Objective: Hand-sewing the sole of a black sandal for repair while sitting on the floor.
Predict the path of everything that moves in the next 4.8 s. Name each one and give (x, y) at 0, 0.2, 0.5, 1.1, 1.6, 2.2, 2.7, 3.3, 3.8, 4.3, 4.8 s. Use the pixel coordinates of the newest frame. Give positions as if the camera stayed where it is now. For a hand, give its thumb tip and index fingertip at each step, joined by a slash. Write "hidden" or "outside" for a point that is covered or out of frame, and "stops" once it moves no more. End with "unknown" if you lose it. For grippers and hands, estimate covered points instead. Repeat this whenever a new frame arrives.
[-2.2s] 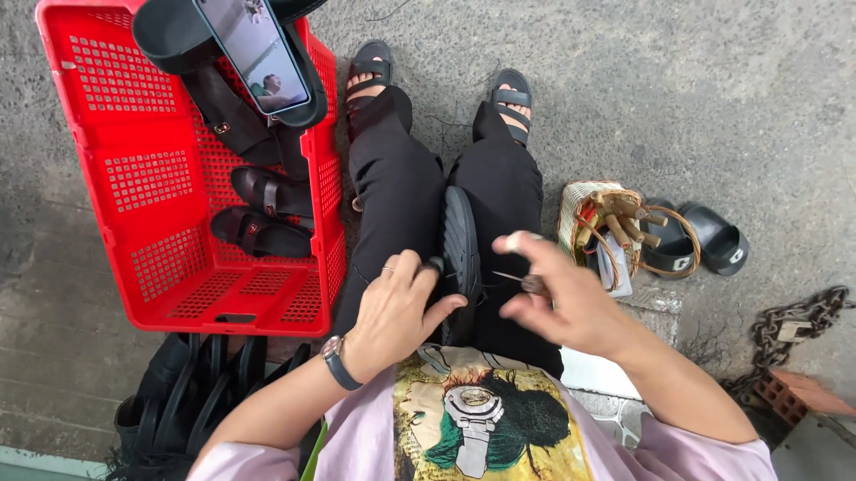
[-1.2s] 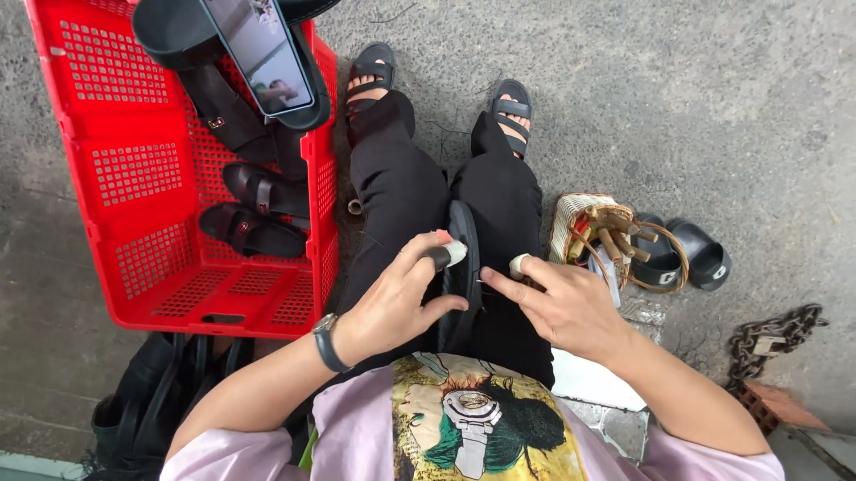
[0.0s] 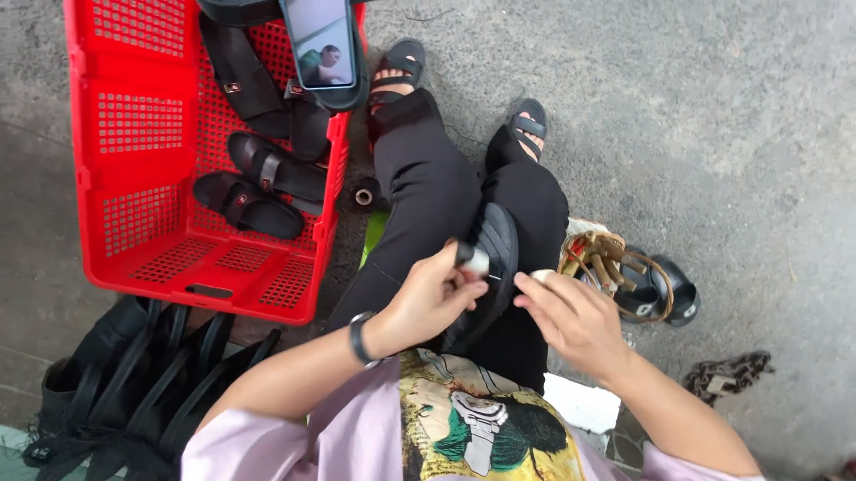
black slide sandal: (490, 274) (497, 257) (497, 264) (501, 277) (512, 261) (501, 269) (500, 265) (490, 263) (488, 273) (496, 265) (497, 274)
stitching awl: (519, 283) (525, 296) (533, 313) (542, 325) (557, 286) (549, 275) (539, 274) (513, 273) (518, 275) stops
left hand: (480, 284)/(482, 267) (497, 293)/(486, 283) (506, 309)/(499, 311) (503, 310)/(467, 297) (514, 105)/(537, 146) (499, 282)/(484, 255) (501, 282)/(496, 245) (495, 282)/(483, 251) (476, 274)/(478, 257) (485, 314)/(492, 302) (479, 319)/(480, 309)
right hand: (523, 301)/(518, 276) (572, 307)/(532, 281) (559, 322)/(533, 305) (538, 324)/(533, 303) (537, 275)/(530, 282) (565, 277)/(523, 264) (559, 280)/(517, 261) (527, 283)/(507, 266) (523, 285)/(517, 264) stops

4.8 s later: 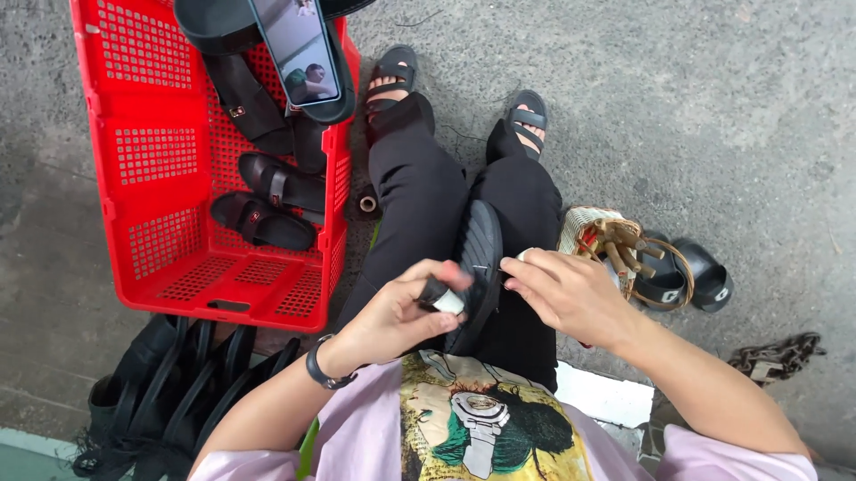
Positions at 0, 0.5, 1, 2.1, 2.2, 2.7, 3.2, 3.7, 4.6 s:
black slide sandal: (477, 271) (484, 270) (491, 259) (490, 263) (490, 263) (482, 277) (482, 275) (480, 275) (491, 275)
stitching awl: (506, 271) (513, 273) (531, 284) (555, 266) (549, 276) (539, 288) (529, 286) (510, 280) (562, 317)
black sewing thread: hidden hidden (411, 269) (518, 285) hidden hidden hidden hidden (519, 289)
left hand: (460, 317)/(462, 306) (477, 293)/(475, 259) (505, 293)/(491, 301) (510, 97)/(531, 137) (499, 104)/(506, 148) (488, 299)/(487, 246) (496, 296)/(481, 255) (471, 303)/(451, 291) (490, 305)/(482, 271)
right hand: (513, 281)/(503, 262) (528, 284)/(508, 265) (551, 301)/(531, 287) (519, 268)/(512, 260) (520, 274)/(515, 259) (545, 296)/(507, 276) (537, 301)/(505, 271) (515, 293)/(513, 278) (583, 333)/(544, 305)

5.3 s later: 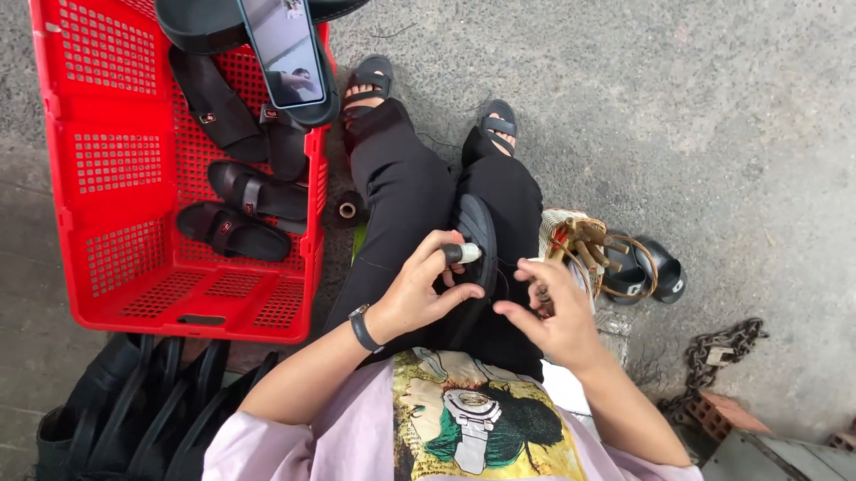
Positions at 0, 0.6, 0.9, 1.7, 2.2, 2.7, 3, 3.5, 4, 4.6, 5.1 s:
stitching awl: (542, 297) (542, 291) (540, 296) (521, 309) (542, 330) (549, 292) (596, 276) hidden hidden hidden (533, 296)
red thread snips: (562, 321) (562, 321) (562, 321) (562, 321) (562, 321) (562, 321) (562, 321) (547, 305) (558, 295) (535, 270) (529, 272)
black sewing thread: (503, 278) (503, 265) (508, 266) (410, 252) (418, 250) (425, 249) (429, 248) (458, 243) (452, 238) (438, 240) hidden
left hand: (480, 289)/(474, 248) (482, 290)/(475, 249) (484, 289)/(475, 250) (379, 245)/(352, 253) (483, 297)/(487, 304) (471, 293)/(431, 278) (385, 220)/(382, 230) (533, 273)/(529, 266) (514, 272)/(508, 257) (520, 259)/(518, 245) (470, 281)/(445, 278)
right hand: (503, 295)/(516, 267) (533, 272)/(514, 266) (543, 273)/(524, 271) (502, 294)/(499, 295) (523, 324)/(520, 331) (530, 294)/(532, 311) (581, 279)/(587, 273) (551, 322)/(552, 306) (559, 303)/(559, 277) (517, 274)/(522, 255) (528, 282)/(526, 253)

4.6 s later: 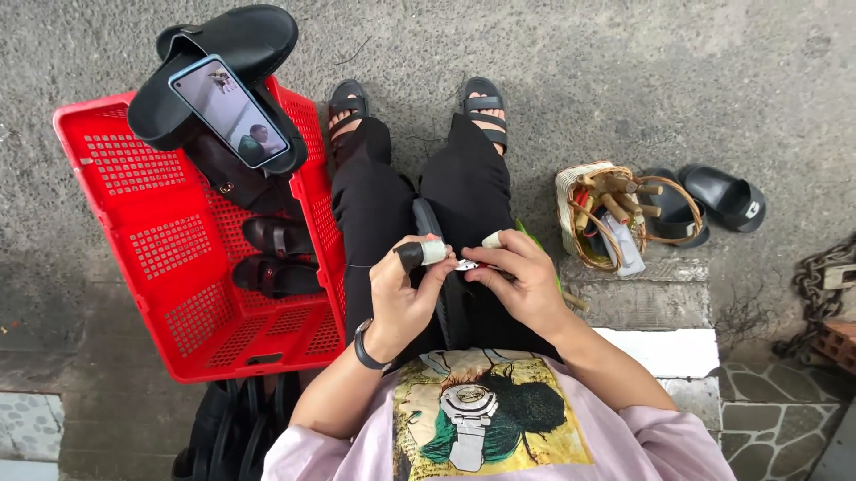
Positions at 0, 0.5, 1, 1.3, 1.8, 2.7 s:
black slide sandal: (441, 274) (441, 274) (441, 274) (441, 274) (452, 257) (168, 294)
stitching awl: hidden (469, 294) (431, 292) (439, 294) hidden hidden
red thread snips: (476, 265) (453, 274) (420, 279) (433, 279) (415, 261) (602, 278)
left hand: (452, 259)/(442, 247) (420, 290)/(399, 292) (402, 305)/(396, 301) (412, 302)/(402, 297) (486, 344)/(425, 269) (161, 331)/(155, 337)
right hand: (464, 271)/(463, 252) (464, 280)/(450, 253) (437, 268)/(441, 261) (453, 269)/(450, 263) (426, 261)/(415, 227) (596, 288)/(598, 271)

